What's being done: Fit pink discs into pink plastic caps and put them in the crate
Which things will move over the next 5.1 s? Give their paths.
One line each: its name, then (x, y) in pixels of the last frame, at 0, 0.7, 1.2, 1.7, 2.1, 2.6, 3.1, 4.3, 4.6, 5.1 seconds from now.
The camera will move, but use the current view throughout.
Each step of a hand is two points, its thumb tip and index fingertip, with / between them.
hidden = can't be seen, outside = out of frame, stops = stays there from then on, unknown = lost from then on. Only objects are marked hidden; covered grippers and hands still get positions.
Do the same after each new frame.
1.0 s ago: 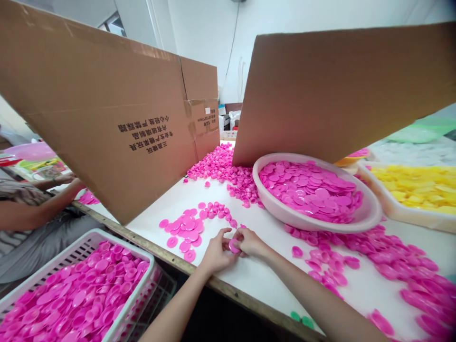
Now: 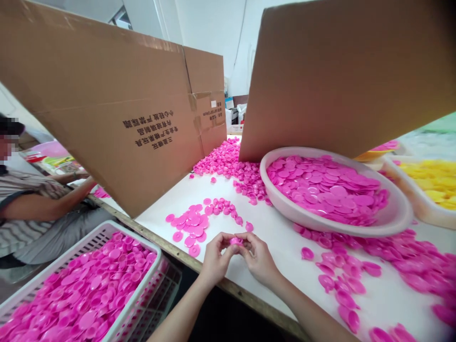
pink plastic cap: hidden hidden (242, 226) (245, 245) (249, 242) (243, 245) (244, 246) (244, 248) hidden hidden
left hand: (240, 245)/(239, 240) (142, 268)/(135, 253) (241, 234)/(246, 222) (244, 253)/(242, 244) (249, 246)/(248, 241) (245, 251)/(243, 234) (242, 229)/(240, 239) (240, 225)/(238, 229) (196, 229)/(196, 237) (189, 234)/(191, 229)
right hand: (240, 245)/(237, 239) (213, 252)/(202, 241) (255, 243)/(247, 239) (251, 237)/(249, 233) (250, 236)/(250, 235) (247, 239)/(245, 236) (245, 239)/(248, 243) (242, 244)/(242, 240) (218, 236)/(214, 235) (218, 237)/(211, 236)

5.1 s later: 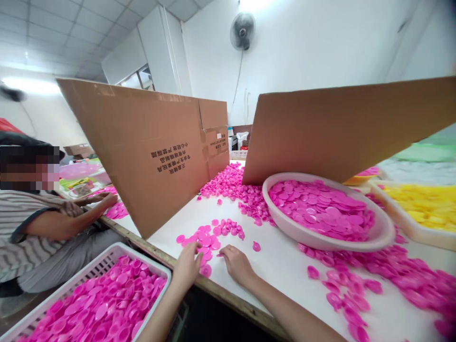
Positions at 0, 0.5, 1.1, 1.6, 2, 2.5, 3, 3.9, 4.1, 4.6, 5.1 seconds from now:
pink disc: hidden (261, 256) (240, 261) (243, 266) (243, 266) hidden hidden hidden hidden hidden hidden
pink disc: hidden hidden hidden hidden hidden hidden (256, 271) (239, 268) (238, 272) hidden hidden
left hand: (202, 251)/(204, 247) (239, 261)/(242, 251) (244, 264)/(237, 248) (237, 243)/(236, 246) (241, 246)/(240, 248) (158, 255)/(147, 252) (236, 238)/(237, 231) (239, 243)/(237, 243) (237, 241)/(237, 243) (235, 240)/(237, 253) (163, 258)/(157, 255)
right hand: (228, 255)/(221, 255) (260, 251)/(259, 248) (238, 259)/(240, 257) (240, 263)/(243, 260) (243, 264)/(246, 262) (223, 254)/(219, 248) (257, 272)/(251, 265) (239, 267)/(239, 262) (239, 271)/(239, 265) (233, 262)/(234, 259) (210, 244)/(210, 240)

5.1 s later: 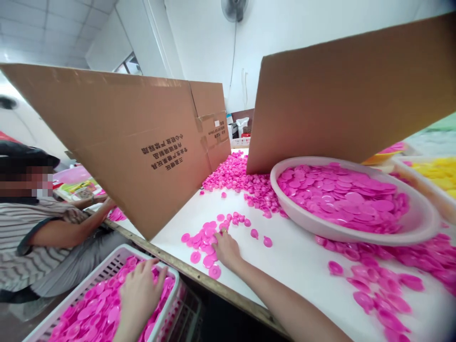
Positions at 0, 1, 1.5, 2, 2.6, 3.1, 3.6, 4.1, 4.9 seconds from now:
pink plastic cap: hidden (251, 261) (251, 261) (258, 268) hidden hidden hidden hidden hidden
pink disc: hidden hidden hidden hidden hidden (262, 257) (265, 267) (262, 264) hidden
left hand: (164, 265)/(157, 262) (259, 266)/(251, 246) (256, 261)/(252, 245) (249, 239)/(249, 241) (162, 253)/(156, 251) (232, 226)/(230, 221) (268, 274)/(262, 255) (269, 268)/(262, 252) (237, 243)/(236, 246)
right hand: (214, 243)/(214, 239) (254, 260)/(255, 257) (253, 264)/(254, 259) (252, 262)/(258, 261) (215, 243)/(215, 242) (264, 249)/(260, 247) (262, 264)/(263, 260) (263, 268)/(263, 262) (247, 255)/(250, 261)

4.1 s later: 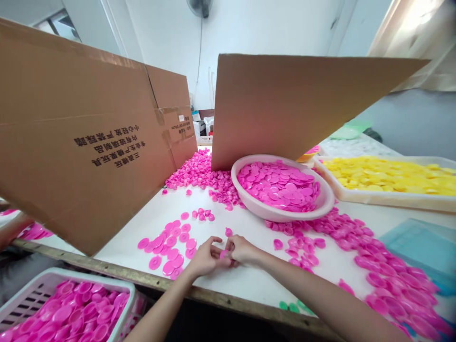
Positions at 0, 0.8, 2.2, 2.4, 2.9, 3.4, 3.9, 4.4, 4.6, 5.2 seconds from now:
pink disc: hidden (207, 261) (225, 255) (226, 257) (228, 262) hidden hidden hidden hidden hidden
pink plastic cap: hidden hidden (221, 256) (224, 258) (228, 262) hidden hidden hidden hidden hidden
pink disc: hidden hidden (195, 256) (195, 256) (195, 256) (195, 256) (225, 261) (226, 247) (216, 246) (218, 254)
left hand: (230, 255)/(225, 242) (202, 237)/(200, 241) (226, 258)/(222, 243) (221, 234)/(220, 234) (224, 234)/(224, 235) (142, 258)/(133, 255) (195, 221)/(195, 209) (214, 257)/(215, 240) (215, 257)/(212, 237) (217, 227)/(216, 229)
right hand: (225, 257)/(226, 251) (211, 248)/(214, 253) (223, 252)/(225, 251) (223, 253)/(225, 250) (227, 258)/(227, 252) (206, 253)/(200, 252) (226, 262)/(223, 262) (222, 242)/(222, 240) (215, 245)/(215, 243) (217, 248)/(214, 243)

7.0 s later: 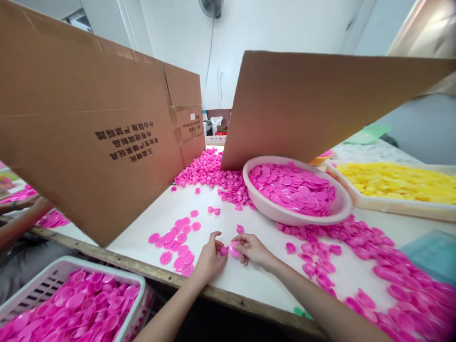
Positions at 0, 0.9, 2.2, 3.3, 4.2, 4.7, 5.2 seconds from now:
pink disc: (236, 249) (226, 248) stops
left hand: (225, 254)/(223, 236) (226, 252)/(225, 243) stops
right hand: (234, 244)/(233, 242) (223, 244)/(228, 247) stops

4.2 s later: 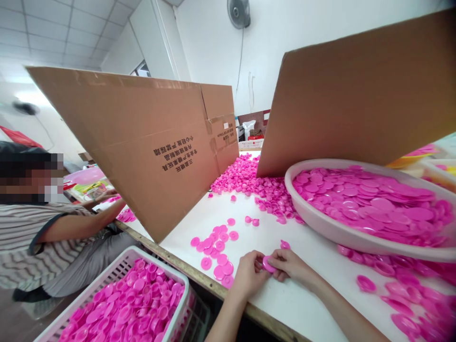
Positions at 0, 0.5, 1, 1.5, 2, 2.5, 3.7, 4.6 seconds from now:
pink disc: hidden hidden hidden hidden hidden hidden (272, 244) (253, 258)
left hand: (270, 270)/(267, 262) (270, 270)/(267, 262) (270, 270)/(266, 259) (265, 262)/(262, 247) (268, 254)/(264, 242) (226, 251)/(224, 251) (254, 261)/(253, 253) (253, 260)/(249, 242)
right hand: (266, 258)/(272, 264) (265, 257)/(271, 264) (265, 258)/(269, 262) (264, 261)/(267, 260) (272, 268)/(270, 261) (252, 257)/(247, 247) (274, 259)/(270, 240) (255, 253)/(254, 254)

